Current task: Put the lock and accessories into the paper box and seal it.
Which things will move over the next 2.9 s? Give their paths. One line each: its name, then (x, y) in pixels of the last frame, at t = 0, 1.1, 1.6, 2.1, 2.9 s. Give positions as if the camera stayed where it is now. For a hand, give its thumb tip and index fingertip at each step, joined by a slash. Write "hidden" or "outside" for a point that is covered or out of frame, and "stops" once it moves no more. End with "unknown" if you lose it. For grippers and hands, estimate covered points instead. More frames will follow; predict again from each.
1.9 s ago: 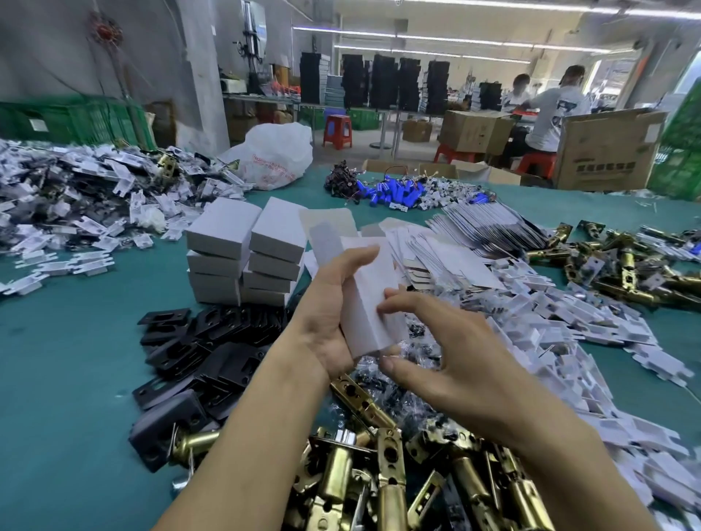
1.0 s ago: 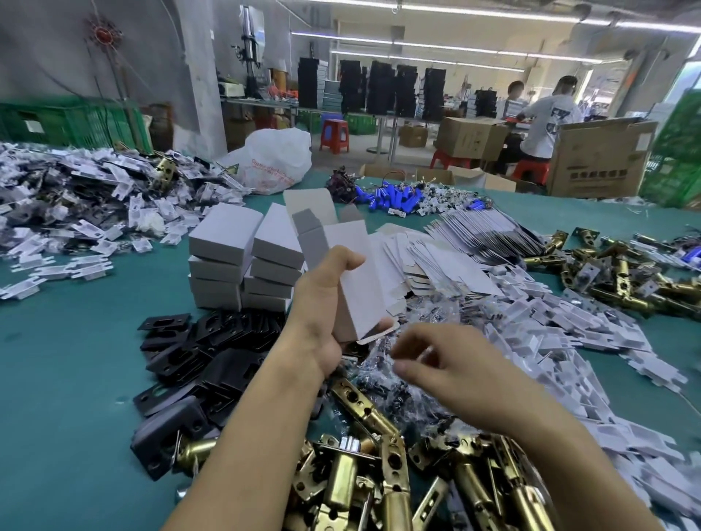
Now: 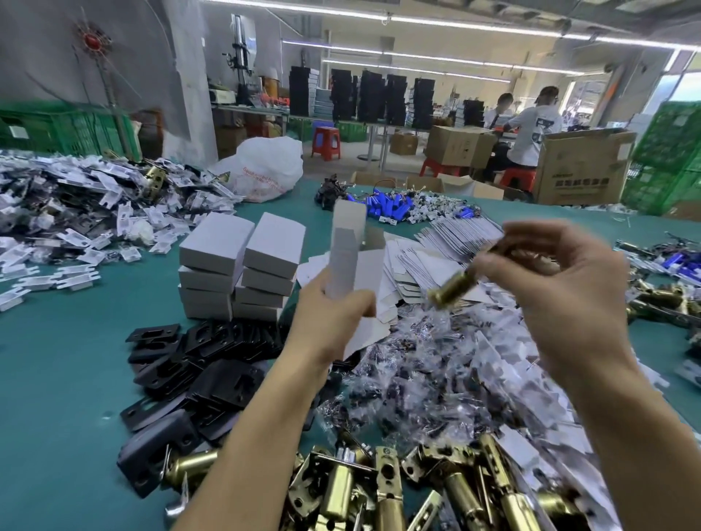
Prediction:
white paper box: (356, 279) (368, 285) (364, 271) (370, 275) (377, 275)
left hand: (375, 304)/(370, 288) (405, 294)/(375, 267) (388, 273)/(383, 253) (399, 284)/(393, 262) (413, 298)/(398, 264)
right hand: (471, 261)/(497, 226) (467, 224)/(455, 233) (508, 341)/(517, 346) (492, 329)/(508, 357) (416, 162)/(413, 167)

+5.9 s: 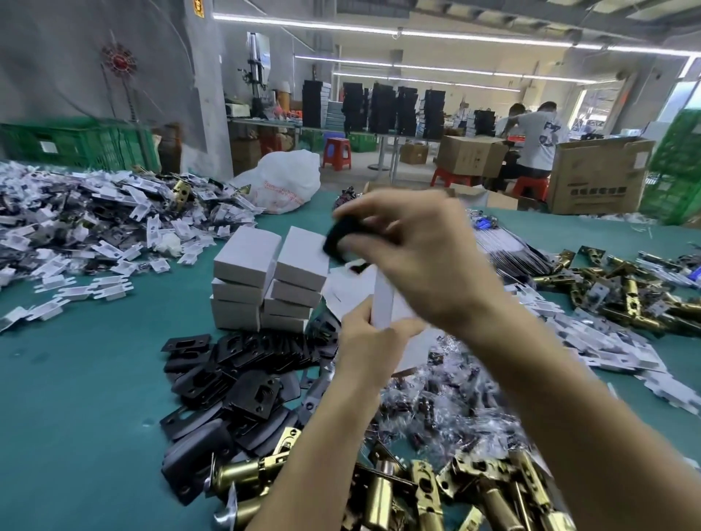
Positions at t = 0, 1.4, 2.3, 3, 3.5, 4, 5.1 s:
white paper box: (396, 323) (441, 318) (437, 311) (442, 325) (437, 321) (437, 325) (444, 319)
black strike plate: (346, 237) (437, 270) (436, 265) hidden hidden hidden hidden
left hand: (423, 314)/(415, 315) (469, 346)/(460, 307) (455, 331)/(444, 299) (463, 348)/(453, 322) (458, 333)/(450, 308) (455, 328)/(447, 297) (455, 342)/(445, 303)
right hand: (346, 241)/(335, 213) (447, 265)/(434, 260) (459, 259)/(438, 262) (467, 288)/(442, 287) (452, 306)/(429, 292) (449, 305)/(442, 292) (457, 279)/(457, 299)

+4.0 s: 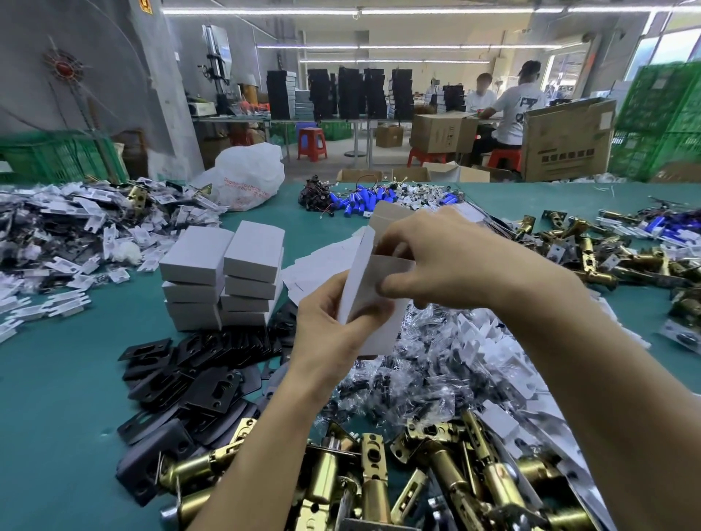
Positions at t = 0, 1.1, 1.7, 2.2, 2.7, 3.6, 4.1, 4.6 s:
white paper box: (375, 301) (383, 294) (384, 295) (385, 297) (346, 279) (375, 297) (371, 296) (366, 291)
left hand: (391, 302)/(383, 272) (393, 315)/(384, 279) (394, 324)/(386, 283) (397, 327)/(386, 284) (369, 286)/(355, 270) (400, 320)/(391, 293) (407, 319)/(390, 290) (395, 319)/(387, 289)
right hand: (381, 279)/(378, 268) (388, 254)/(393, 273) (385, 229)/(380, 238) (389, 248)/(369, 255) (406, 314)/(412, 313) (372, 214)/(364, 214) (346, 237)/(356, 244) (341, 304)/(346, 263)

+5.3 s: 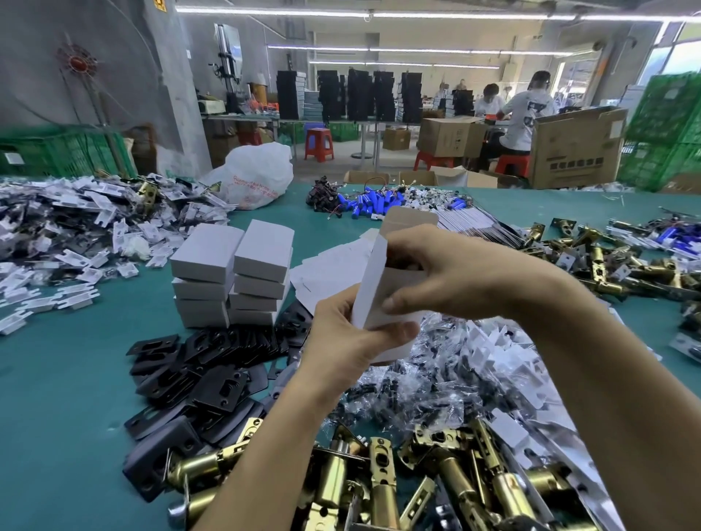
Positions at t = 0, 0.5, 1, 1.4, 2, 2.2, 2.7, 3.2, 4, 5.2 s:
white paper box: (386, 307) (388, 306) (387, 298) (400, 309) (425, 348) (427, 354) (429, 354) (427, 360) (415, 363) (414, 288)
left hand: (419, 328)/(412, 298) (415, 326)/(411, 316) (413, 319)/(409, 295) (423, 318)/(419, 291) (417, 325)/(420, 312) (419, 329)/(418, 317) (422, 327)/(389, 292) (406, 298)/(410, 297) (413, 329)/(412, 308) (395, 292)/(393, 315)
right hand: (386, 302)/(361, 280) (385, 296)/(395, 292) (383, 298)/(366, 267) (430, 285)/(411, 258) (443, 327)/(430, 300) (434, 324)/(450, 247) (447, 300)/(439, 287) (437, 319)/(434, 307) (429, 337)/(410, 306) (431, 301)/(464, 242)

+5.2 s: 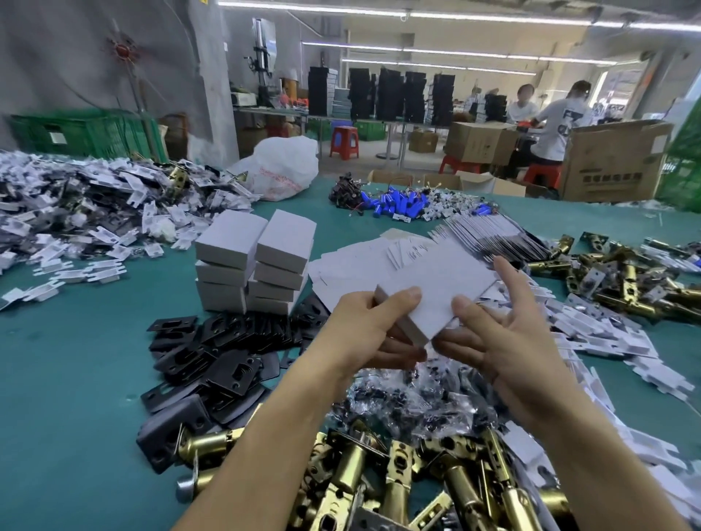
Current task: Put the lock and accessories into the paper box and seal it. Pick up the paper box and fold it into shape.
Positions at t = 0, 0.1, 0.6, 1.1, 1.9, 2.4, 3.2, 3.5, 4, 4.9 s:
white paper box: (436, 289) (402, 261) (237, 205) (221, 215) (232, 216) (224, 217) stops
white paper box: (353, 274) (353, 274) (353, 274) (353, 274) (353, 274) (353, 274) (353, 274) (353, 274) (353, 274) (370, 276)
left hand: (415, 293)/(410, 316) (385, 264)/(387, 288) (228, 200)/(229, 224) (200, 211)/(203, 235) (212, 237)/(225, 255) (314, 263)/(323, 254) (282, 264)/(290, 259) (281, 261)/(288, 231) (286, 264)/(297, 241) (386, 326)/(378, 316)
right hand: (452, 304)/(490, 248) (440, 305)/(483, 246) (424, 334)/(412, 302) (426, 338)/(410, 313) (426, 341)/(407, 318) (421, 339)/(407, 322) (431, 342)/(411, 322) (435, 342)/(414, 322) (431, 343)/(411, 322) (429, 336)/(417, 318)

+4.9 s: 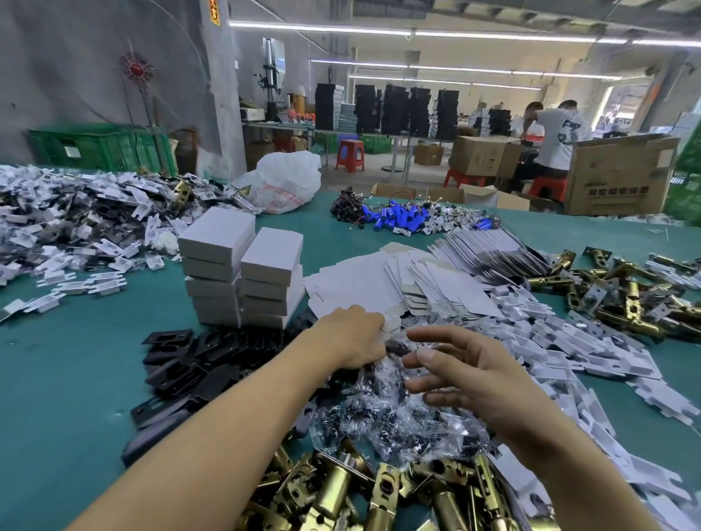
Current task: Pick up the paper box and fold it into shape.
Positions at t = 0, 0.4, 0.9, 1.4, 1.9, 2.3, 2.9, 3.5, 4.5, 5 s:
white paper box: (356, 293) (353, 284) (452, 292) (353, 310) (360, 332) (377, 334) (360, 322) (403, 312) (397, 362) (406, 369)
left hand: (380, 342)/(373, 331) (366, 307)/(385, 300) (444, 295)/(413, 267) (361, 253)/(416, 293) (405, 278)/(443, 328) (418, 285)/(392, 290) (426, 293)/(356, 251) (450, 354)/(421, 290) (435, 316)/(415, 287) (436, 314)/(433, 292)
right hand: (418, 354)/(407, 335) (435, 332)/(428, 328) (471, 325)/(462, 315) (375, 360)/(401, 342) (387, 387)/(392, 290) (417, 354)/(404, 282) (420, 370)/(400, 302) (425, 332)/(423, 318) (460, 326)/(452, 308) (454, 320)/(454, 313)

